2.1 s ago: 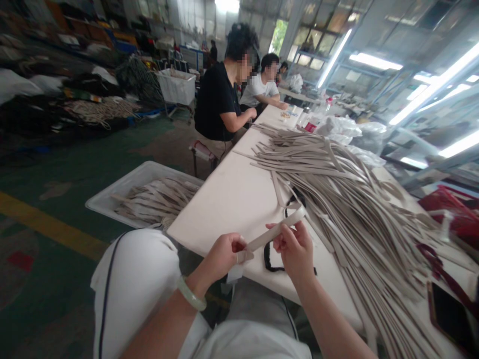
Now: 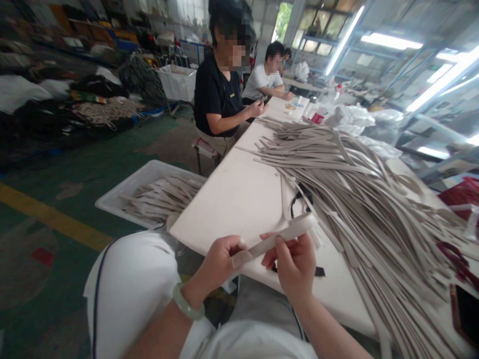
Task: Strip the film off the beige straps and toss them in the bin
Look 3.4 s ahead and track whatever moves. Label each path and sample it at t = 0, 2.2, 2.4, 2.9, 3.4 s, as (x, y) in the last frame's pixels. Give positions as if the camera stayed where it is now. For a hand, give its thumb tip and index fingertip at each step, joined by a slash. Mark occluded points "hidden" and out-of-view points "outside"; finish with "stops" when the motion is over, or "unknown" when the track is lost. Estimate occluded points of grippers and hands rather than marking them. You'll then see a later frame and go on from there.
beige strap: (275, 239) (259, 256) (265, 247) (292, 243) (208, 237)
clear plastic film: (235, 267) (219, 281) (220, 274) (206, 315) outside
left hand: (256, 252)/(243, 261) (241, 270)/(246, 265) (239, 271)/(242, 263) (227, 327)/(227, 309) (213, 217)/(215, 231)
right hand: (278, 235)/(284, 238) (241, 249)/(235, 248) (266, 236)/(252, 241) unknown

